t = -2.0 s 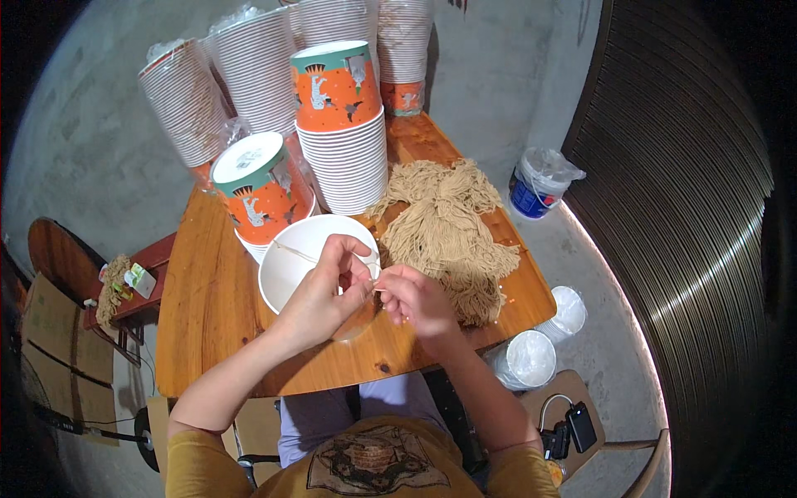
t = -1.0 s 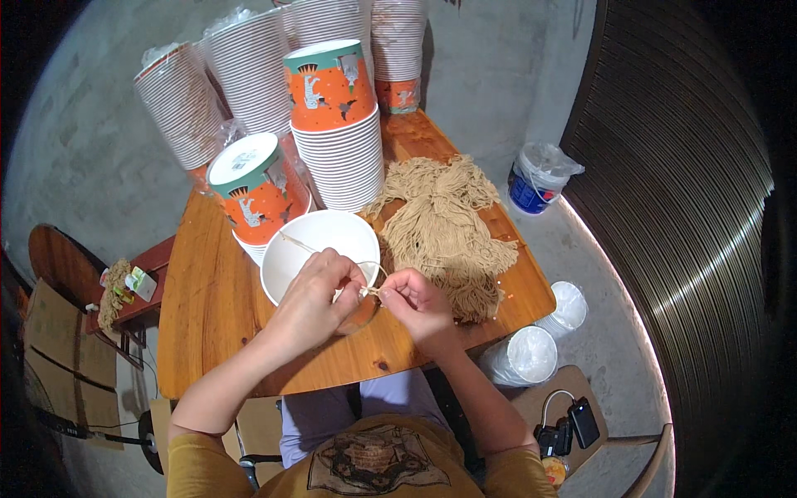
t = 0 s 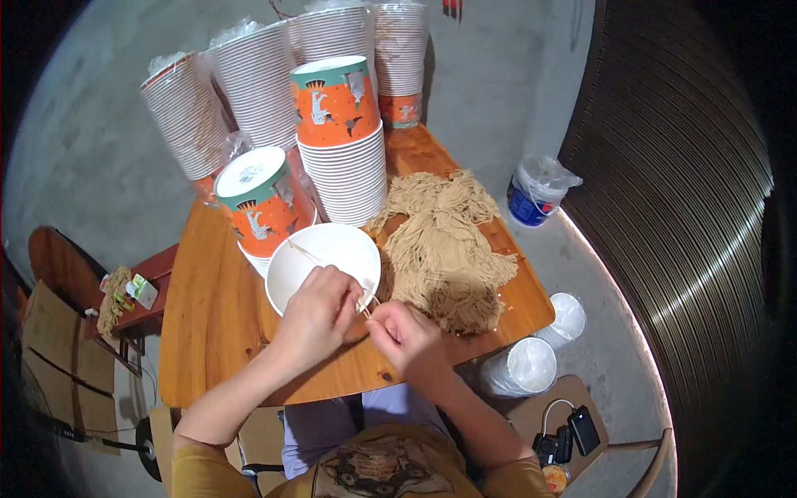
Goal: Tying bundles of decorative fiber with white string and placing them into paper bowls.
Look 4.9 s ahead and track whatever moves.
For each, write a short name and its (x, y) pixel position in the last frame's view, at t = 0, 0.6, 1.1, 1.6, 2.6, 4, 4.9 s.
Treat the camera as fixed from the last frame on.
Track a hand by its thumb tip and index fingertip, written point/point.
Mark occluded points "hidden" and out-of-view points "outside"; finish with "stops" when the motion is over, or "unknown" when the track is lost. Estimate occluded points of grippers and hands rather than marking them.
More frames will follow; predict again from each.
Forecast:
orange printed paper bowl: (324, 268) (330, 290) (321, 286) (300, 295) (206, 236) (205, 227) (205, 227)
orange printed paper bowl: (264, 202) (264, 202) (264, 202) (264, 202) (264, 202) (264, 189) (273, 223)
piece of beige string: (366, 303) (343, 253) (338, 246) (313, 250) hidden hidden hidden
left hand: (352, 298)/(350, 292) (294, 346)/(311, 337) (314, 317)/(304, 321) (280, 341)/(282, 325) (186, 252)/(193, 248) (259, 241)/(237, 223) (266, 312)/(250, 287)
right hand: (376, 327)/(382, 319) (341, 298)/(342, 294) (334, 276)/(341, 274) (323, 279)/(328, 261) (279, 318)/(267, 308) (260, 176)/(262, 163) (347, 240)/(352, 232)

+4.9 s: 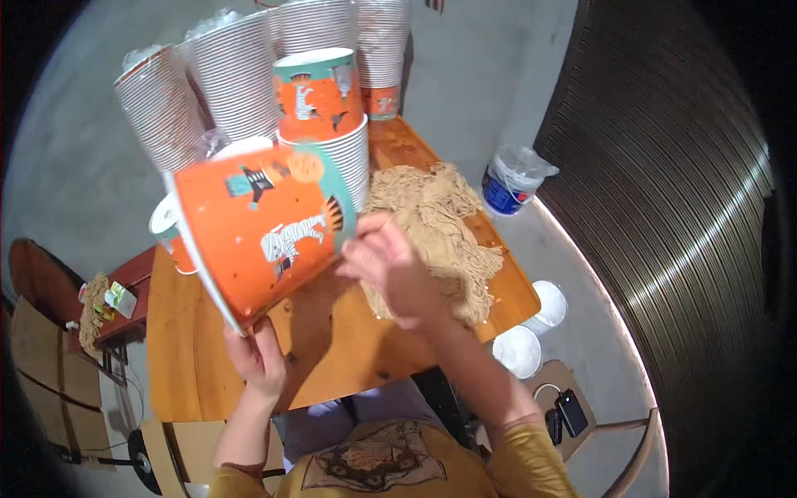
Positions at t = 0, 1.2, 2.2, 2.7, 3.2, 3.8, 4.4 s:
orange printed paper bowl: (261, 230) (292, 291) stops
piece of beige string: hidden (341, 323) (329, 384) (338, 378) (348, 344) (342, 346) (345, 335)
left hand: (259, 322)/(241, 299) (320, 374)/(317, 368) (309, 393)/(314, 401) (339, 385)/(326, 381) (323, 353)/(320, 343) (339, 359)/(342, 329) (321, 339)/(324, 327)
right hand: (341, 246)/(345, 236) (322, 368)/(321, 368) (340, 372)/(349, 367) (341, 376)/(344, 371) (352, 345)/(355, 347) (346, 342)/(343, 344) (346, 338)/(348, 339)

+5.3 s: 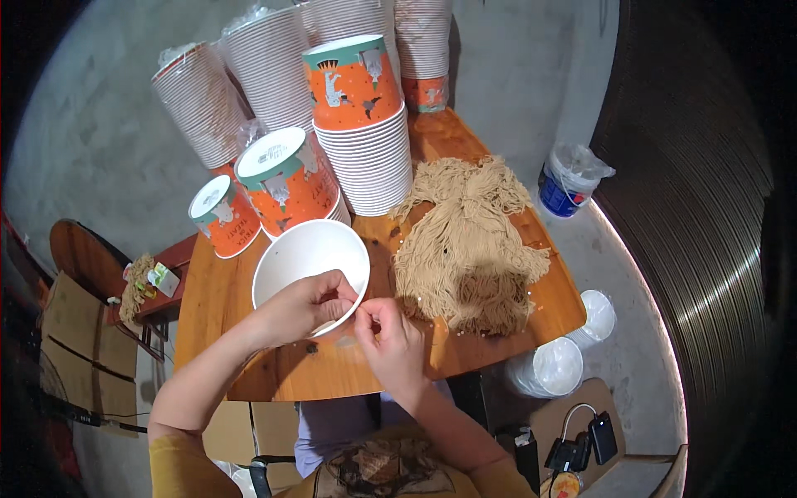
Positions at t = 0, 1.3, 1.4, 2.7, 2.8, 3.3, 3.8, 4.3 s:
orange printed paper bowl: (313, 281) (312, 284) (310, 284) (326, 289) stops
piece of beige string: (359, 311) (358, 277) (348, 274) (376, 295) (376, 293) (382, 294) (378, 295) (404, 295)
left hand: (350, 303)/(353, 304) (350, 285)/(355, 284) (350, 280)/(356, 280) (370, 293)/(376, 294) (368, 295)/(374, 295) (368, 296)/(373, 296) (373, 298)/(379, 296) (369, 308)/(377, 286)
right hand: (358, 314)/(369, 309) (363, 276)/(360, 275) (356, 270)/(350, 274) (362, 321)/(367, 314) (366, 321)/(368, 313) (390, 313)/(393, 304) (371, 317)/(380, 317) (414, 308)/(407, 284)

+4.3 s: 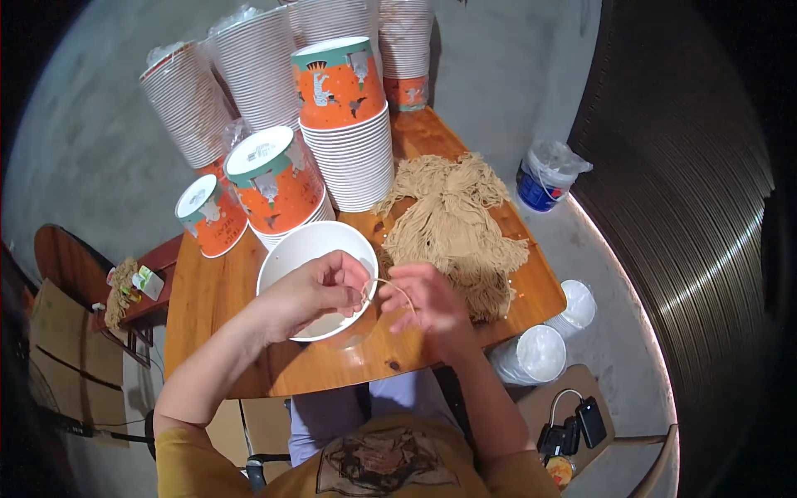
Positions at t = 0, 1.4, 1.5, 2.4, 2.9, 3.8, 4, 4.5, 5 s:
piece of beige string: (391, 286) (363, 298) (365, 297) (381, 293) (373, 288) (385, 301) (376, 293) (377, 291) (373, 298)
left hand: (358, 300)/(365, 279) (355, 296)/(352, 293) (356, 296)/(353, 291) (366, 288)/(361, 266) (367, 290)/(362, 264) (372, 288)/(366, 268) (371, 288)/(364, 267) (373, 298)/(374, 274) (361, 303)/(362, 297)
right hand: (402, 297)/(394, 275) (369, 301)/(378, 300) (370, 301)/(378, 301) (381, 293)/(387, 282) (382, 294)/(384, 284) (378, 299)/(379, 296) (382, 292)/(380, 291) (384, 292)/(380, 291) (386, 297)/(386, 294)

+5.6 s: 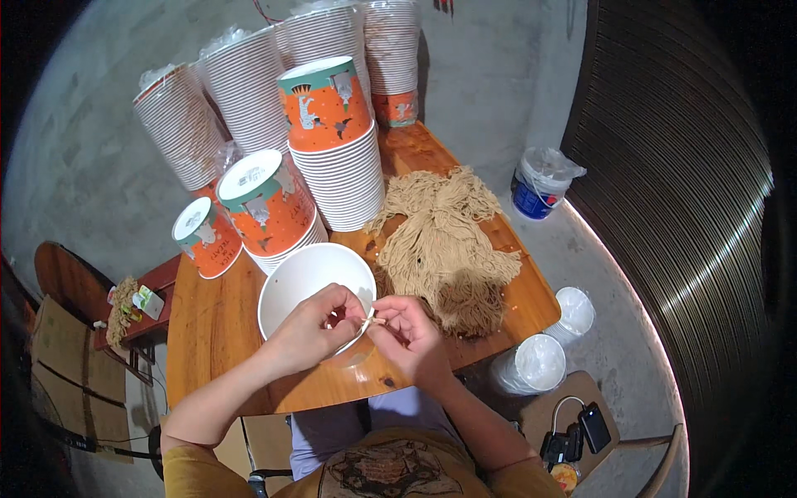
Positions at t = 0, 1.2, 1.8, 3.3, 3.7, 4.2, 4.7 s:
orange printed paper bowl: (318, 303) (318, 306) (321, 300) (283, 324) (278, 330) stops
piece of beige string: (372, 320) (374, 330) hidden (325, 272) (275, 310) (335, 290) (281, 296)
left hand: (357, 325)/(355, 320) (336, 366)/(333, 350) (309, 327)/(307, 328) (236, 318)/(239, 312) (348, 335)/(347, 308) (334, 322)/(320, 332) (337, 344)/(320, 353)
right hand: (375, 326)/(376, 312) (398, 331)/(399, 323) (316, 309)/(320, 303) (414, 230)/(399, 225) (333, 249)/(313, 238) (373, 283)/(373, 270) (346, 348)/(345, 342)

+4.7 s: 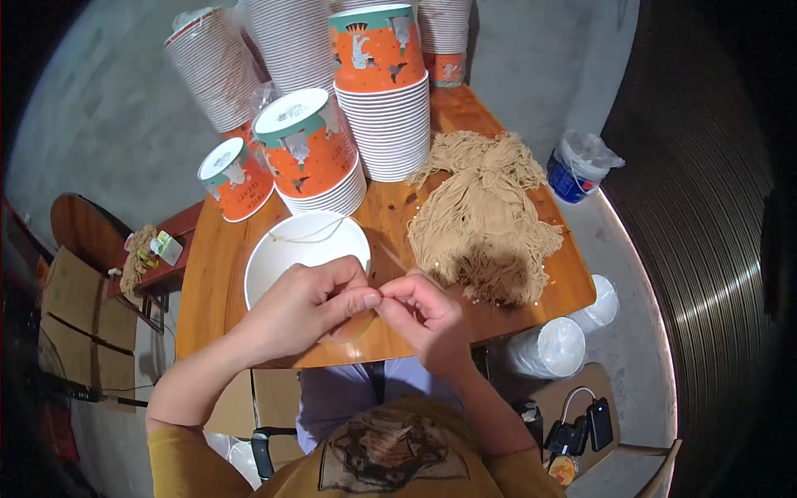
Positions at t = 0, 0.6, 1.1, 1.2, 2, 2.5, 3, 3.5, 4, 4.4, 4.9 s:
orange printed paper bowl: (308, 274) (310, 272) (314, 269) (312, 270) (312, 269) (319, 271) (328, 271) (332, 267) stops
piece of beige string: (318, 237) (319, 234) (321, 232) (320, 233) (324, 224) (329, 231) (339, 234) (375, 232) (401, 257) (402, 266) (404, 267)
left hand: (376, 295)/(354, 305) (340, 334)/(347, 302) (346, 323)/(353, 298) (346, 311)/(355, 299) (349, 279)/(351, 256) (361, 269)/(364, 272) (384, 275)/(390, 283) (389, 263)/(393, 270) (392, 263)/(397, 269) (388, 264)/(396, 262) (388, 267)/(394, 259)
right hand: (383, 301)/(383, 294) (369, 325)/(377, 316) (362, 317)/(369, 311) (360, 316)/(368, 310) (359, 281)/(358, 278) (379, 261)/(377, 258) (388, 243)/(381, 239) (392, 287)/(400, 283) (406, 280)/(410, 281) (396, 287)/(398, 280) (427, 267)/(417, 256)

